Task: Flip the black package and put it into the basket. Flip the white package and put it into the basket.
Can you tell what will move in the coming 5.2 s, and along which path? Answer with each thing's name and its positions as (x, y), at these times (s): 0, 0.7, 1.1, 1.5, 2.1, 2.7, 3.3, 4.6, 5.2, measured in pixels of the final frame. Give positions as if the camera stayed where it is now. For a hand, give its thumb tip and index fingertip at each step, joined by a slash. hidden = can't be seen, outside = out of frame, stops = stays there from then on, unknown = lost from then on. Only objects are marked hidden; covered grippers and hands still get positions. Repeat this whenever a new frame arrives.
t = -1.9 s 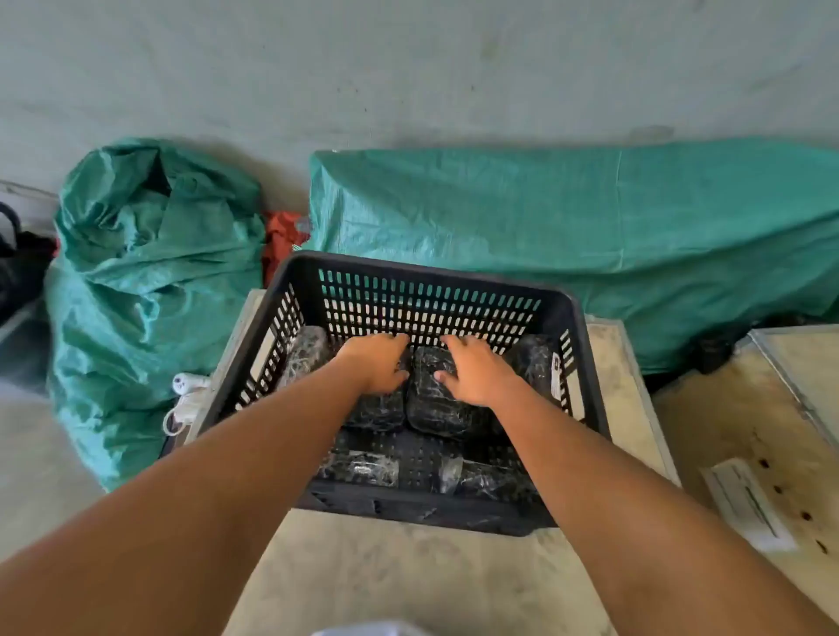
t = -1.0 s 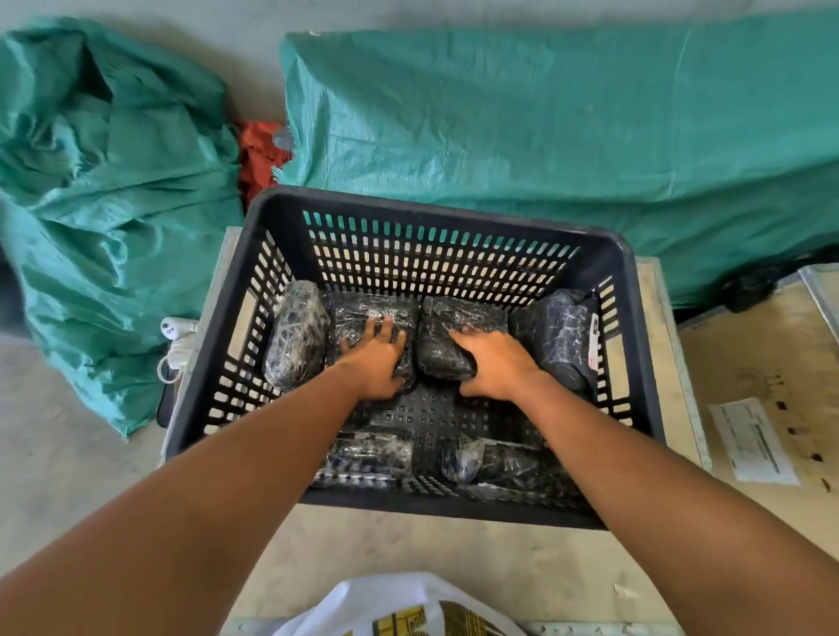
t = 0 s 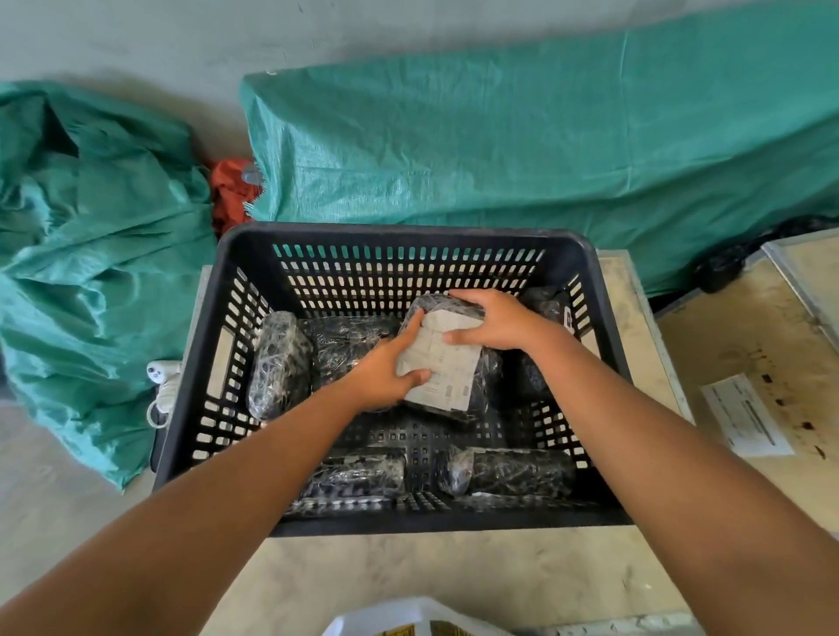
black mailer bag with red-marked label: (537, 348) (537, 348) (537, 348) (523, 353) (525, 333) (494, 302) (464, 287) (438, 343) (437, 390)
clear-wrapped package with large white label: (509, 472) (509, 472) (509, 472) (509, 472) (509, 472) (509, 472) (509, 472) (509, 472) (501, 451)
left hand: (430, 372)/(419, 308) (444, 383)/(425, 335) (437, 387)/(424, 340) (434, 392)/(426, 341) (471, 374)/(462, 300) (479, 346)/(468, 248) (428, 300)/(432, 216) (461, 402)/(466, 358) (468, 479)/(495, 425)
right hand: (444, 341)/(450, 293) (465, 377)/(454, 326) (465, 340)/(465, 311) (510, 352)/(530, 301) (514, 320)/(524, 279) (560, 232)/(574, 179) (499, 342)/(516, 236) (511, 439)/(500, 395) (521, 452)/(512, 422)

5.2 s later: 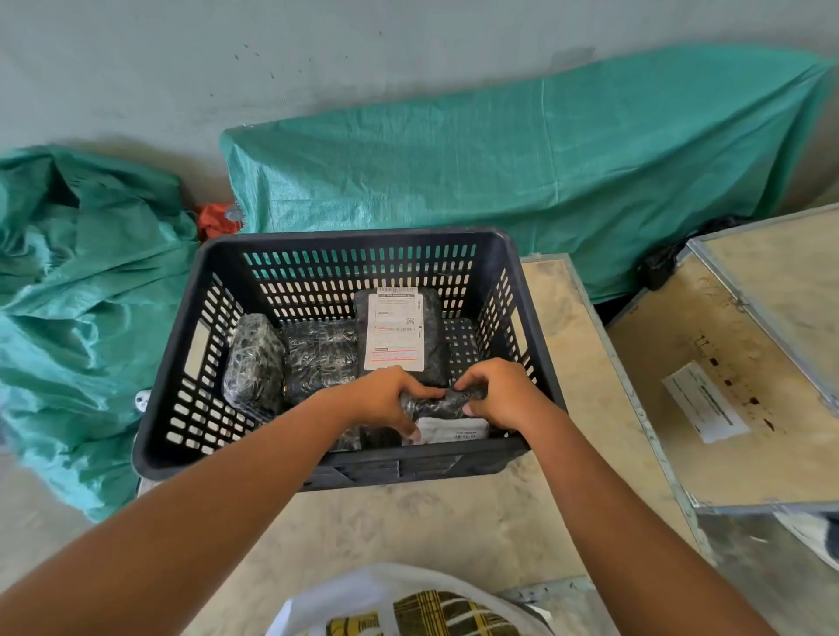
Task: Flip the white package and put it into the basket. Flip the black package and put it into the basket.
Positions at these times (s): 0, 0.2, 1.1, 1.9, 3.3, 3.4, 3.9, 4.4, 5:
clear-wrapped package with large white label: (448, 416) (447, 413) (410, 284) (400, 308) (400, 319) stops
black plastic-wrapped package with white label: (321, 359) (321, 359) (321, 359) (321, 359) (321, 359) (321, 359) (319, 357) (319, 355) (312, 335)
left hand: (417, 438)/(441, 393) (420, 426)/(444, 386) (360, 233)/(366, 180) (379, 331)/(370, 277) (258, 312)/(266, 273) (226, 318)/(241, 282) (210, 347)/(203, 292) (195, 354)/(206, 297) (235, 318)/(233, 269)
right hand: (463, 412)/(455, 388) (462, 407)/(458, 388) (440, 305)/(441, 251) (416, 307)/(422, 267) (339, 336)/(350, 299) (310, 346)/(316, 310) (315, 410)/(305, 349) (318, 401)/(307, 350) (295, 322)/(295, 308)

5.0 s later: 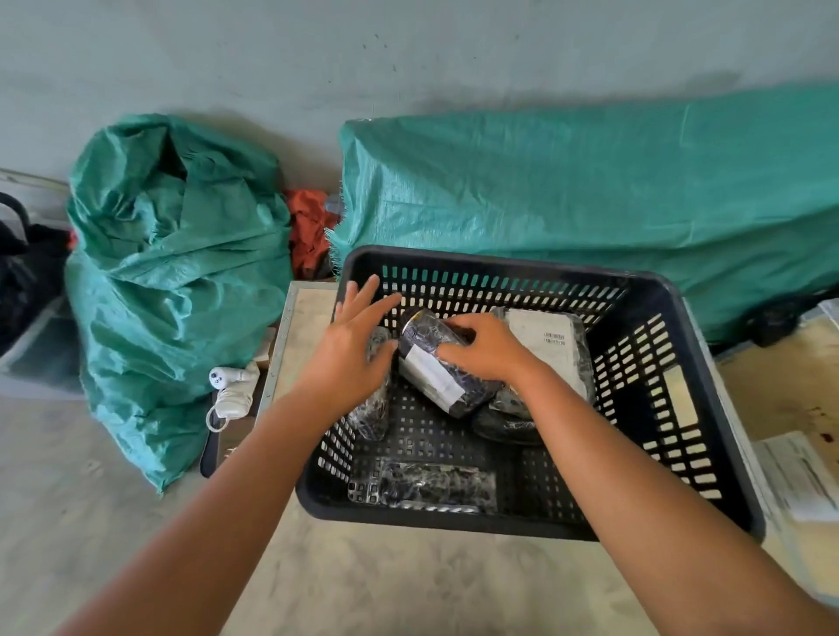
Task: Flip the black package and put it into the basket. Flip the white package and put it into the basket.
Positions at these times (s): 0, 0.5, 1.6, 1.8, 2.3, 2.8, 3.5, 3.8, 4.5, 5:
black plastic-wrapped package with white label: (446, 363) (469, 364) (442, 372) (437, 381) (435, 386) (431, 380) (435, 384) (437, 383) (441, 414) (441, 414)
left hand: (391, 343)/(396, 290) (436, 354)/(436, 276) (433, 396)/(402, 344) (427, 402)/(402, 352) (436, 414)/(405, 356) (436, 422)/(402, 367) (410, 408)/(404, 354) (419, 410)/(405, 357) (363, 347)/(357, 300) (346, 377)/(337, 321)
right hand: (437, 350)/(432, 332) (472, 321)/(465, 299) (449, 349)/(438, 316) (443, 357)/(436, 323) (448, 365)/(435, 333) (456, 355)/(455, 347) (471, 387)/(465, 357) (464, 388)/(466, 361) (404, 376)/(409, 344) (349, 408)/(366, 367)

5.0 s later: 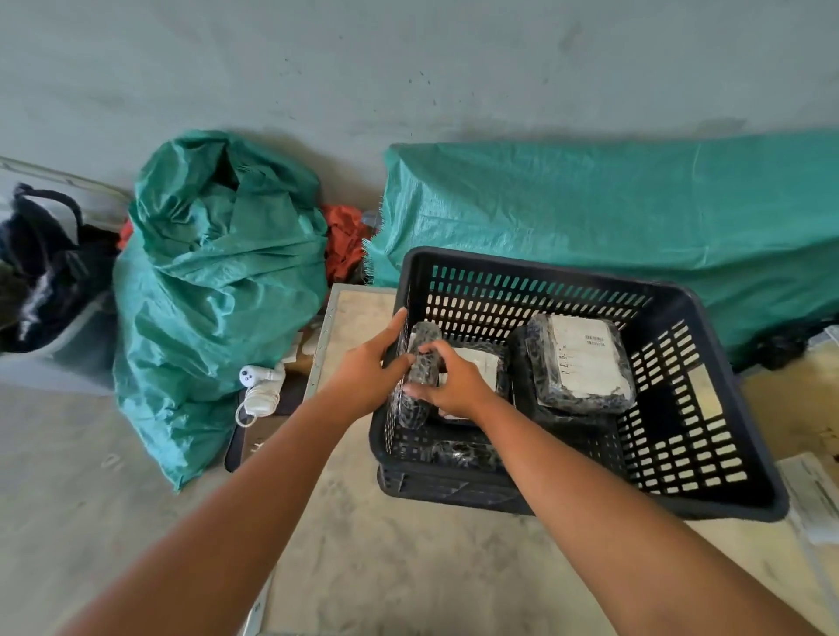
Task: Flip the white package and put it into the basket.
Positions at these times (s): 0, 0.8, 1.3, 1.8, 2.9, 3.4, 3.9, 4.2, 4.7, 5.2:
clear-wrapped package with white label: (418, 375) (480, 363) (594, 317) (551, 298) (501, 350) (563, 353) stops
clear-wrapped package with white label: (450, 454) (450, 454) (450, 454) (450, 454) (450, 454) (450, 454) (486, 454) (486, 440) (495, 397) (524, 351)
left hand: (408, 355)/(401, 306) (437, 326)/(422, 271) (530, 336)/(532, 246) (487, 331)/(488, 263) (454, 378)/(451, 327) (485, 397)/(486, 362) (469, 470)/(486, 449) (471, 458)/(481, 433) (489, 393)/(510, 374) (509, 309)/(523, 285)
right hand: (405, 386)/(417, 354) (490, 337)/(477, 314) (620, 258)/(594, 241) (551, 342)/(540, 278) (483, 394)/(495, 335) (525, 411)/(508, 374) (528, 475)/(508, 459) (522, 458)/(509, 432) (541, 400)/(540, 382) (571, 358)/(560, 311)

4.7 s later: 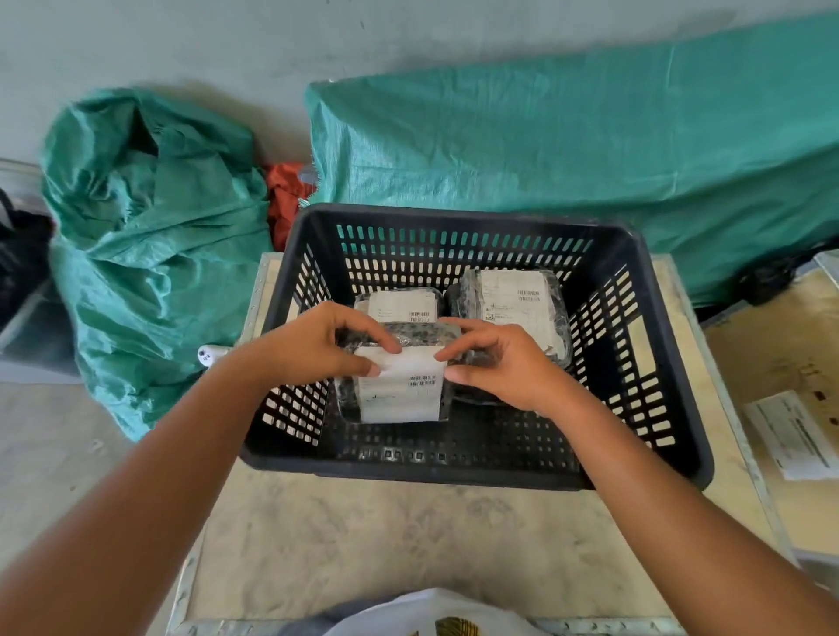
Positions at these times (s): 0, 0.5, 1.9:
clear-wrapped package with white label: (396, 374) (407, 324) (402, 313)
left hand: (378, 373)/(399, 350) (364, 280)/(385, 248) (391, 336)/(370, 277)
right hand: (444, 375)/(435, 356) (441, 333)/(436, 275) (410, 325)/(424, 274)

